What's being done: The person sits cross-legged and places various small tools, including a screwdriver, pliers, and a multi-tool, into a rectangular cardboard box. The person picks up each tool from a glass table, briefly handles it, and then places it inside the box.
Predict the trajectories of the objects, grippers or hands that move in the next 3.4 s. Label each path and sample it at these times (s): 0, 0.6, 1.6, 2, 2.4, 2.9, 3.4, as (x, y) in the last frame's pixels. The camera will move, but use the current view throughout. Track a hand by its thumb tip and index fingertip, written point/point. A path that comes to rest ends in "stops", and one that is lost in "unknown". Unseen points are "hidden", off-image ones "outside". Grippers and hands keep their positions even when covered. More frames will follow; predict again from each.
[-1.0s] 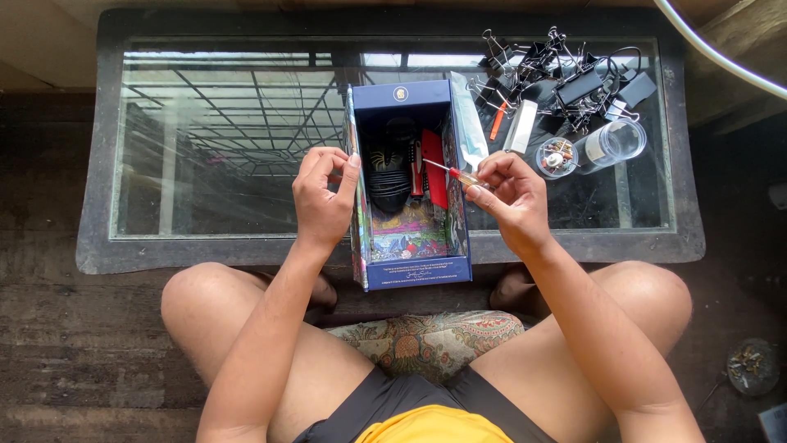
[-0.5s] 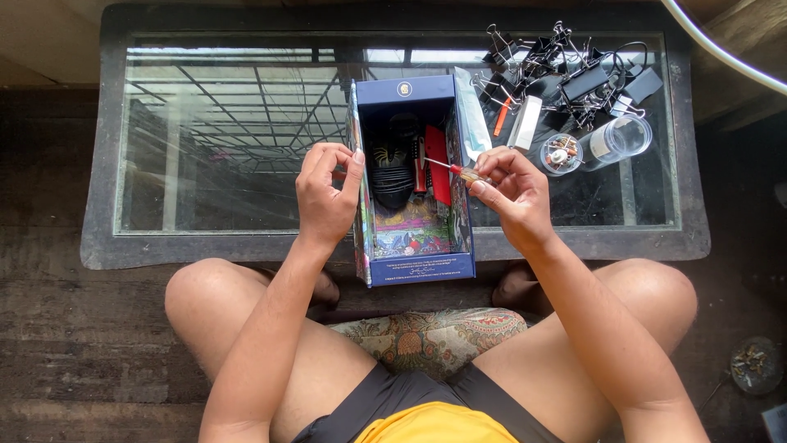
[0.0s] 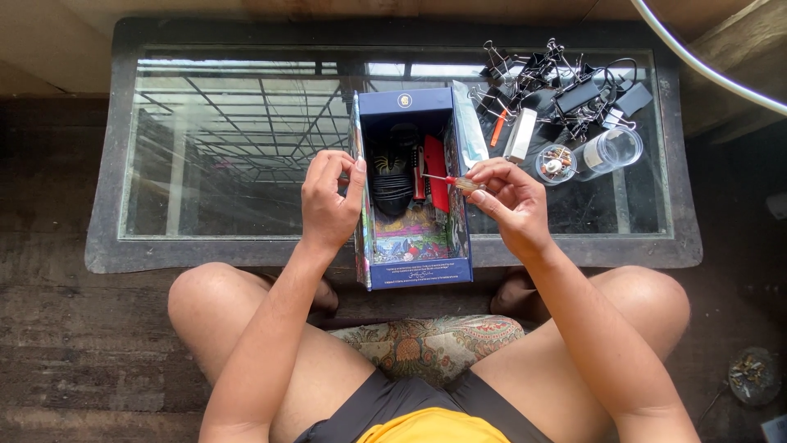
small screwdriver with clear and red handle: (455, 182) (447, 188) (381, 160) (374, 165) hidden hidden hidden
left hand: (361, 161)/(357, 181) (360, 163)/(354, 185) (330, 150)/(338, 172) (325, 144)/(336, 167) (330, 144)/(340, 166) (331, 146)/(339, 164) (341, 147)/(344, 162)
right hand: (475, 191)/(476, 179) (469, 211)/(468, 197) (390, 155)/(388, 146) (373, 141)/(371, 137) (388, 143)/(378, 132) (379, 172)/(376, 140) (377, 190)/(373, 140)

